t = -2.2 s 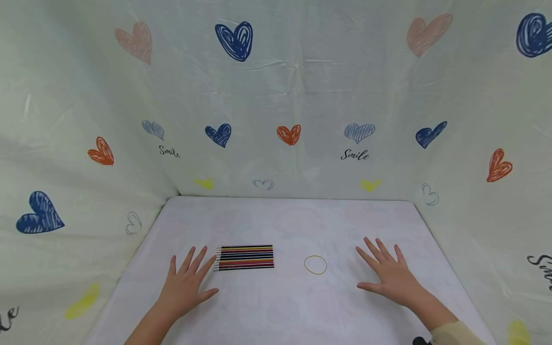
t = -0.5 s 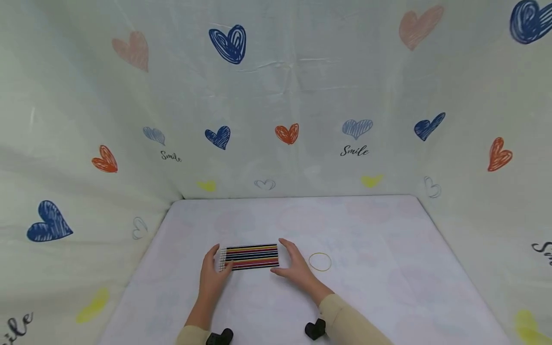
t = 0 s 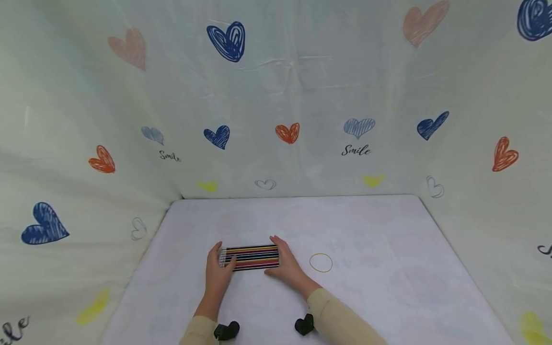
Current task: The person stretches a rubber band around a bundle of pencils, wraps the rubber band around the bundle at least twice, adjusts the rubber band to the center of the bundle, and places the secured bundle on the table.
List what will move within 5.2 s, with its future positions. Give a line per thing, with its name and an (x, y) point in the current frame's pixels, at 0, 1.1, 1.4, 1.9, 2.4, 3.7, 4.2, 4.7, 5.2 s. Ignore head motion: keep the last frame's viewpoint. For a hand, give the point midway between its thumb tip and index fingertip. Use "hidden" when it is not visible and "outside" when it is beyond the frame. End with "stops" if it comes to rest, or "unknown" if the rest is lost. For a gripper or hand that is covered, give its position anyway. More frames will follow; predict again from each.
left hand: (223, 252) (226, 247) (226, 248) (227, 248) (227, 248) (235, 252) (240, 260) (243, 266) (243, 272)
right hand: (264, 256) (259, 253) (259, 254) (259, 254) (258, 254) (258, 258) (258, 260) (256, 265) (258, 268)

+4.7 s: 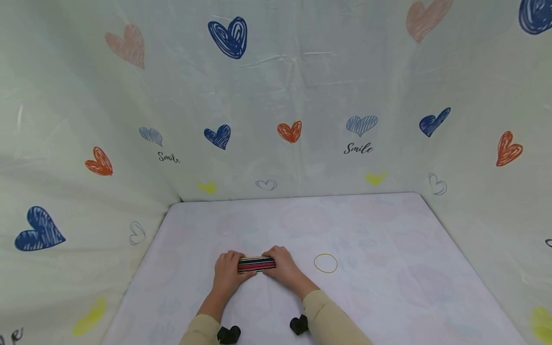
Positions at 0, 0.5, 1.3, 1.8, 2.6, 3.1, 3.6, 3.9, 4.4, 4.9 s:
bundle of colored pencils: (254, 264) (255, 266) (262, 280) (276, 278) (291, 268) (291, 269) (287, 264) (287, 265) (287, 267) (291, 268)
left hand: (246, 268) (246, 275) (252, 293) (265, 289) (280, 282) (278, 286) (274, 282) (274, 281) (278, 280) (281, 282)
right hand: (259, 267) (261, 271) (271, 290) (288, 296) (304, 282) (302, 280) (300, 265) (298, 255) (294, 254) (299, 256)

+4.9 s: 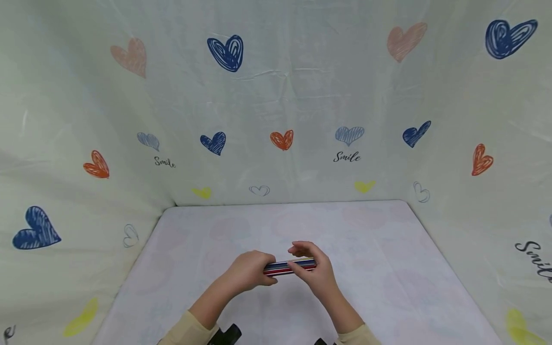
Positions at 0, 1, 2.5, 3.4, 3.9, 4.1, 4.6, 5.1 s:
bundle of colored pencils: (281, 268) (281, 269) (261, 275) (256, 279) stops
yellow rubber band: (315, 266) (315, 266) (315, 266) (314, 266) (313, 268) (313, 269) (312, 284) (309, 272)
left hand: (272, 282) (273, 282) (251, 287) (248, 292) stops
right hand: (288, 256) (293, 252) (314, 268) (315, 278) (318, 279) (317, 278) (312, 287) (312, 265)

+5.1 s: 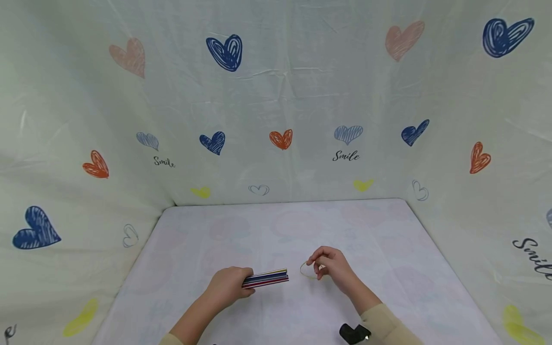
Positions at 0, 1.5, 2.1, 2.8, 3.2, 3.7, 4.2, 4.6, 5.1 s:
bundle of colored pencils: (257, 281) (268, 277) (270, 273) (265, 260) (271, 268) (277, 276) (274, 270) (278, 267) (272, 267)
yellow rubber band: (309, 270) (292, 270) (292, 269) (289, 262) (292, 272) (292, 276) (264, 280) (269, 281) (276, 279)
left hand: (249, 293) (259, 288) (259, 283) (255, 272) (262, 283) (269, 291) (268, 287) (271, 283) (262, 281)
right hand: (312, 264) (286, 276) (286, 272) (283, 297) (279, 308) (279, 302) (281, 290) (273, 298) (280, 295)

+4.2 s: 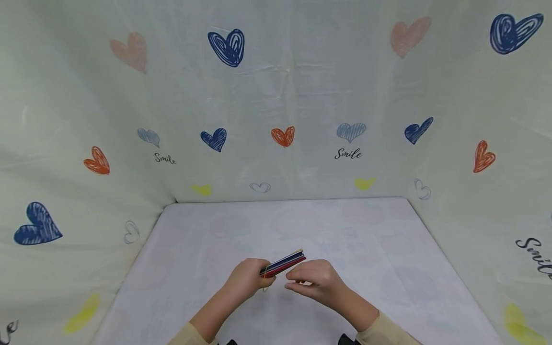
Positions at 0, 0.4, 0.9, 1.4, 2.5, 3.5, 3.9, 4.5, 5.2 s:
bundle of colored pencils: (275, 268) (279, 265) (273, 265) (270, 265) (273, 270) (267, 266) (263, 260) (276, 275) (281, 278)
yellow rubber band: (265, 278) (271, 279) (278, 277) (282, 272) (280, 276) (287, 268) (289, 264) (287, 284) (296, 285)
left hand: (269, 284) (272, 281) (264, 279) (263, 279) (266, 281) (261, 278) (257, 272) (270, 288) (276, 291)
right hand: (282, 288) (274, 296) (282, 293) (289, 286) (283, 282) (291, 282) (294, 288) (277, 317) (286, 322)

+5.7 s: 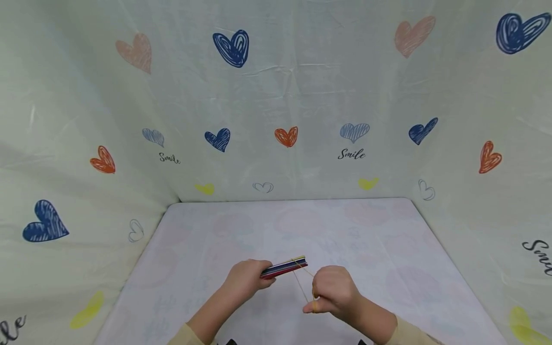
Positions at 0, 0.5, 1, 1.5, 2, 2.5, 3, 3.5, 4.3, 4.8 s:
bundle of colored pencils: (275, 270) (273, 270) (273, 263) (280, 269) (284, 274) (282, 272) (285, 277) (281, 282) (285, 287) (292, 284)
yellow rubber band: (304, 281) (300, 274) (301, 262) (308, 260) (306, 271) (306, 275) (304, 273) (296, 290) (297, 281) (315, 273)
left hand: (269, 284) (268, 284) (271, 276) (274, 279) (274, 283) (274, 282) (273, 289) (270, 294) (280, 300) (284, 300)
right hand: (311, 309) (308, 299) (298, 265) (297, 258) (291, 274) (297, 295) (302, 293) (290, 306) (284, 294) (314, 273)

